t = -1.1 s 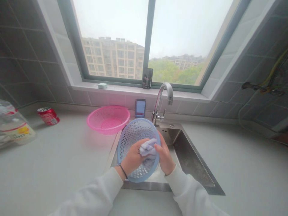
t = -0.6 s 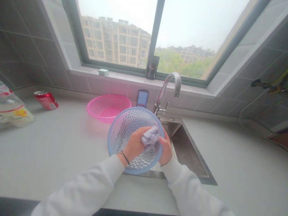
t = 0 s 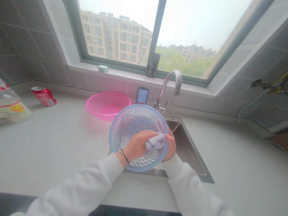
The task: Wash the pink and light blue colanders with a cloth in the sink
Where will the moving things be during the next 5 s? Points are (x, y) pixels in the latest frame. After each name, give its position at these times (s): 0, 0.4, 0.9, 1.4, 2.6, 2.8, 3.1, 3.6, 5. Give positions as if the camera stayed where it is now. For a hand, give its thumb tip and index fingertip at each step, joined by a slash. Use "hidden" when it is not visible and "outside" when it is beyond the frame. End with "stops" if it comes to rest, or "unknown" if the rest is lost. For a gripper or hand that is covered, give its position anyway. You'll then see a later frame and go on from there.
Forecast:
light blue plastic colander: (139, 138) (137, 140) (141, 141) (137, 141) (139, 137) (143, 137) (140, 135) (140, 135) (130, 139)
pale lavender cloth: (155, 142) (154, 141) (156, 147) (153, 141) (154, 143) (155, 149) (154, 143) (155, 143) (144, 129)
left hand: (151, 143)/(159, 137) (150, 142)/(158, 136) (152, 147)/(162, 143) (151, 142)/(158, 136) (151, 143)/(159, 138) (152, 147)/(161, 145) (148, 142)/(159, 138) (151, 143)/(161, 141) (144, 128)/(147, 119)
right hand: (164, 134)/(161, 123) (161, 135)/(157, 124) (167, 132)/(161, 122) (160, 138)/(156, 126) (163, 133)/(160, 123) (166, 132)/(163, 122) (164, 133)/(162, 121) (164, 133)/(162, 121) (153, 139)/(151, 126)

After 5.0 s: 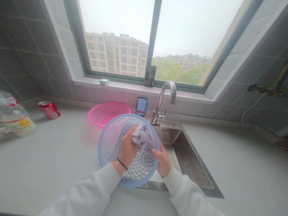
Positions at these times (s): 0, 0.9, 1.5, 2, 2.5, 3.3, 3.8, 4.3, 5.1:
light blue plastic colander: (129, 150) (137, 147) (131, 139) (131, 140) (139, 141) (132, 145) (137, 145) (140, 144) (133, 146)
pale lavender cloth: (143, 138) (153, 153) (145, 141) (144, 140) (152, 147) (148, 143) (153, 151) (155, 156) (149, 143)
left hand: (143, 137)/(146, 129) (152, 152)/(157, 146) (146, 143)/(147, 132) (146, 141)/(146, 131) (149, 147)/(155, 140) (148, 146)/(152, 137) (151, 151)/(158, 144) (153, 154)/(161, 149) (149, 146)/(152, 137)
right hand: (152, 148)/(150, 135) (172, 131)/(158, 131) (149, 154)/(151, 132) (148, 156)/(150, 132) (158, 146)/(157, 131) (156, 144)/(148, 136) (161, 143)/(153, 135) (165, 141)/(157, 133) (157, 145)/(150, 136)

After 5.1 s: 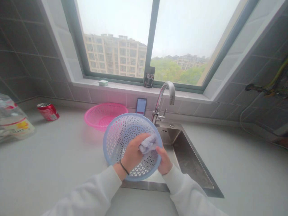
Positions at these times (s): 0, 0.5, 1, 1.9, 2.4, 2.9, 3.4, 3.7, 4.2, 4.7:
light blue plastic colander: (133, 147) (136, 147) (142, 143) (136, 147) (143, 146) (132, 149) (133, 147) (141, 142) (148, 139) (151, 136)
pale lavender cloth: (148, 144) (154, 153) (156, 159) (154, 153) (155, 166) (148, 145) (148, 143) (157, 156) (161, 155) (163, 152)
left hand: (149, 147)/(152, 138) (151, 152)/(158, 146) (155, 158)/(162, 155) (152, 152)/(159, 146) (153, 162)/(164, 165) (148, 147)/(153, 138) (148, 146)/(152, 136) (154, 154)/(161, 149) (159, 153)/(168, 152) (160, 150)/(169, 149)
right hand: (156, 146)/(150, 137) (162, 142)/(153, 136) (168, 139)/(159, 132) (161, 143)/(154, 136) (169, 139)/(162, 130) (156, 145)/(150, 139) (156, 146)/(153, 134) (166, 141)/(159, 131) (173, 137)/(165, 130) (175, 137)/(168, 130)

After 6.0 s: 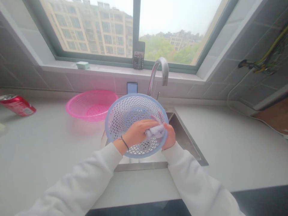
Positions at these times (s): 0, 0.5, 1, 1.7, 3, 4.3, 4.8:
light blue plastic colander: (137, 125) (146, 122) (139, 137) (141, 132) (137, 124) hidden hidden
pale lavender cloth: (155, 131) (153, 143) (149, 135) (144, 125) (146, 124) (161, 134) (161, 138)
left hand: (150, 129)/(160, 126) (144, 138)/(160, 143) unknown
right hand: (163, 122)/(157, 115) (173, 117)/(164, 110) (169, 118)/(163, 116) (156, 132)/(150, 114) (156, 123)/(155, 112) unknown

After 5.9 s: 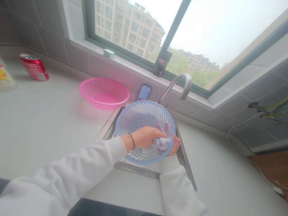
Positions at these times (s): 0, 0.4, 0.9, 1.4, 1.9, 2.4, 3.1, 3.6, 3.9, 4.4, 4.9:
light blue plastic colander: (144, 132) (141, 133) (140, 135) (141, 134) (142, 135) (143, 135) (142, 136) (148, 134) (142, 136) (153, 129) (140, 146)
pale lavender cloth: (161, 143) (159, 130) (159, 130) (160, 132) (160, 133) (160, 132) (162, 137) (148, 154) (160, 146) (159, 145) (150, 151)
left hand: (155, 138)/(167, 140) (155, 131)/(166, 129) (153, 129)/(165, 126) (156, 133)/(167, 130) (157, 135)/(166, 132) (157, 134)/(166, 133) (156, 136)/(167, 136) (145, 147)/(155, 157) (156, 141)/(167, 146) (154, 142)/(165, 145) (146, 145)/(158, 148)

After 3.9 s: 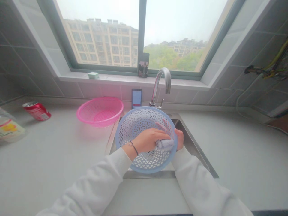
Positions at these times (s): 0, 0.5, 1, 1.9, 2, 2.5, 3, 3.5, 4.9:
light blue plastic colander: (146, 140) (154, 129) (146, 150) (141, 141) (140, 138) (137, 133) (138, 135) (144, 131) (146, 134)
pale lavender cloth: (165, 144) (164, 143) (158, 152) (145, 134) (146, 135) (147, 134) (149, 134) (157, 140) (161, 144)
left hand: (159, 140)/(171, 142) (158, 142)/(170, 142) (153, 148)/(165, 147) (141, 136)/(149, 127) (143, 136)/(150, 127) (146, 134)/(150, 125) (148, 134)/(151, 125) (152, 139)/(160, 133) (158, 143)/(167, 140)
right hand: (174, 128)/(163, 122) (181, 124)/(171, 120) (161, 128)/(157, 135) (151, 148)/(150, 125) (150, 146)/(151, 124) (146, 145)/(153, 122) (155, 134)/(152, 122) (163, 128)/(161, 122) (171, 127)/(163, 119)

